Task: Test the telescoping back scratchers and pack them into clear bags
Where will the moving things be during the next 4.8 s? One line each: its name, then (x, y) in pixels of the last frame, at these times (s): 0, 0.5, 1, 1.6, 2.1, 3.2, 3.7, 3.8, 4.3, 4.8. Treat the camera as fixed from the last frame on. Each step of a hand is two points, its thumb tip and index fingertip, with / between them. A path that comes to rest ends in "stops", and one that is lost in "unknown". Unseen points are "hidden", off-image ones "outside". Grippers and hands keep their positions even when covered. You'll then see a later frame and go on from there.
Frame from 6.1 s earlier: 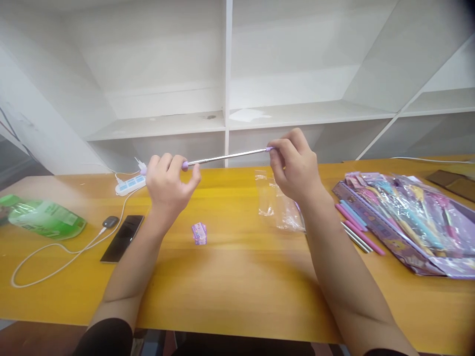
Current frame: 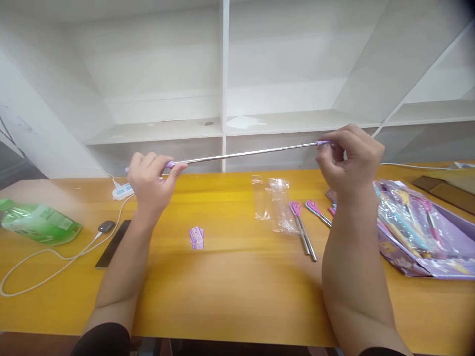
purple telescoping back scratcher: (237, 154) (228, 159) (217, 166) (217, 166) (207, 181) (204, 177) (206, 171) (205, 166) (215, 151) (229, 149)
left hand: (183, 161)/(172, 168) (195, 167)/(181, 171) (200, 171)/(187, 173) (199, 172)/(187, 174) (215, 180)/(202, 183) (212, 180)/(197, 180) (201, 172)/(188, 175) (193, 169)/(181, 172) (157, 159)/(145, 161) (144, 158)/(132, 162)
right hand: (322, 148)/(318, 149) (300, 152)/(292, 154) (273, 161)/(264, 164) (274, 162)/(264, 162) (241, 177)/(234, 180) (238, 175)/(233, 180) (254, 163)/(244, 171) (262, 158)/(252, 165) (307, 144)/(297, 148) (341, 139)/(327, 147)

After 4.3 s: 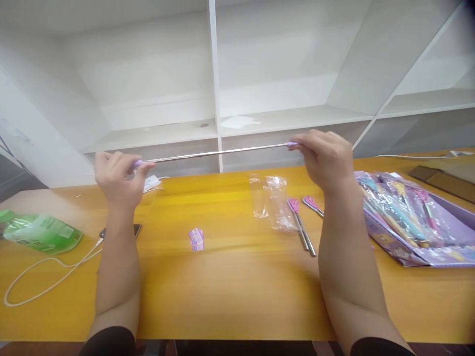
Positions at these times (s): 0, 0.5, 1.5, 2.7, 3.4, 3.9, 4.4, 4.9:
purple telescoping back scratcher: (209, 153) (223, 151) (247, 147) (212, 169) (214, 172) (207, 190) (210, 187) (208, 180)
left hand: (153, 164)/(142, 166) (140, 164)/(129, 168) (142, 161)/(132, 168) (191, 172)/(179, 177) (198, 176)/(186, 181) (217, 189)/(203, 192) (221, 189)/(206, 191) (211, 182)/(201, 184)
right hand: (299, 142)/(290, 146) (332, 135)/(320, 144) (370, 142)/(372, 136) (267, 165)/(262, 165) (265, 169)/(265, 171) (240, 187)/(245, 195) (235, 187)/(241, 194) (239, 181)/(239, 185)

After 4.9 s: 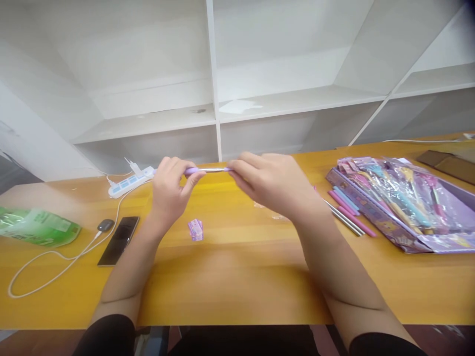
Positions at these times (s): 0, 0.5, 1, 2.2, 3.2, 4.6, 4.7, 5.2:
purple telescoping back scratcher: (203, 170) (300, 146) (323, 133) (258, 165) (258, 187) (261, 176) (263, 174) (266, 177)
clear plastic bag: (277, 196) (277, 196) (277, 196) (221, 172) (217, 187) (199, 188) (199, 187) (204, 193)
left hand: (207, 171)/(196, 174) (236, 208)/(232, 203) (255, 233)/(264, 223) (212, 188)/(222, 168) (223, 206)/(223, 179) (218, 188)/(219, 170) (218, 188)/(219, 170) (231, 198)/(229, 178)
right hand: (237, 170)/(237, 174) (307, 120)/(309, 126) (321, 98)/(321, 114) (227, 168)/(232, 169) (250, 182)/(223, 189) (258, 173)/(261, 180) (259, 172)/(260, 179) (260, 175)/(256, 185)

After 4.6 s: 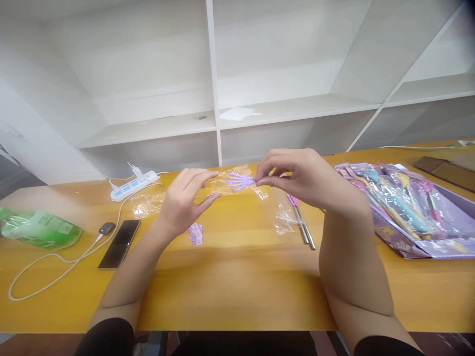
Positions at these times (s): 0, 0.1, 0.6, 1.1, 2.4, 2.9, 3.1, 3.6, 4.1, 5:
purple telescoping back scratcher: (260, 181) (261, 180) (264, 183) (290, 181) (258, 172) (223, 205) (215, 207) (209, 213) (206, 225) (222, 211)
clear plastic bag: (200, 192) (200, 192) (205, 197) (218, 206) (217, 209) (214, 227) (208, 226) (203, 231) (199, 233) (218, 218)
left hand: (218, 193)/(220, 175) (218, 193)/(220, 176) (231, 203)/(229, 183) (233, 197)/(231, 191) (225, 191)/(220, 182) (221, 195)/(216, 195) (211, 190)/(208, 191) (206, 193)/(204, 194) (202, 192)/(201, 192) (233, 196)/(236, 198)
right hand: (256, 179)/(259, 185) (257, 178)/(258, 184) (258, 180)/(255, 190) (263, 192)/(257, 207) (288, 140)/(294, 136) (241, 180)/(227, 169) (234, 192)/(219, 174) (230, 203)/(214, 179) (223, 211)/(206, 200) (235, 174)/(219, 174)

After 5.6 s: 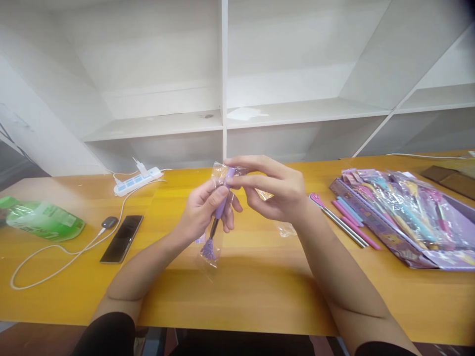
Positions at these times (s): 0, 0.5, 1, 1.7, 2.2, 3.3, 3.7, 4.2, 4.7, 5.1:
purple telescoping back scratcher: (220, 211) (220, 200) (225, 204) (219, 210) (215, 214) (212, 220) (215, 209) (213, 190) (235, 169) (234, 171)
clear plastic bag: (217, 218) (218, 206) (223, 207) (217, 215) (212, 220) (209, 227) (215, 217) (214, 198) (233, 182) (231, 185)
left hand: (226, 187)/(231, 197) (230, 188)/(234, 197) (236, 200)/(231, 212) (230, 185)/(231, 206) (222, 180)/(228, 207) (223, 182)/(227, 210) (217, 173)/(223, 188) (203, 164)/(203, 162) (229, 201)/(239, 190) (229, 194)/(239, 189)
right hand: (247, 188)/(226, 188) (227, 192)/(222, 177) (227, 192)/(237, 197) (223, 187)/(240, 207) (228, 189)/(234, 212) (235, 197)/(249, 210) (221, 217)/(230, 226) (211, 213)/(227, 219) (228, 172)/(240, 186) (224, 175)/(239, 188)

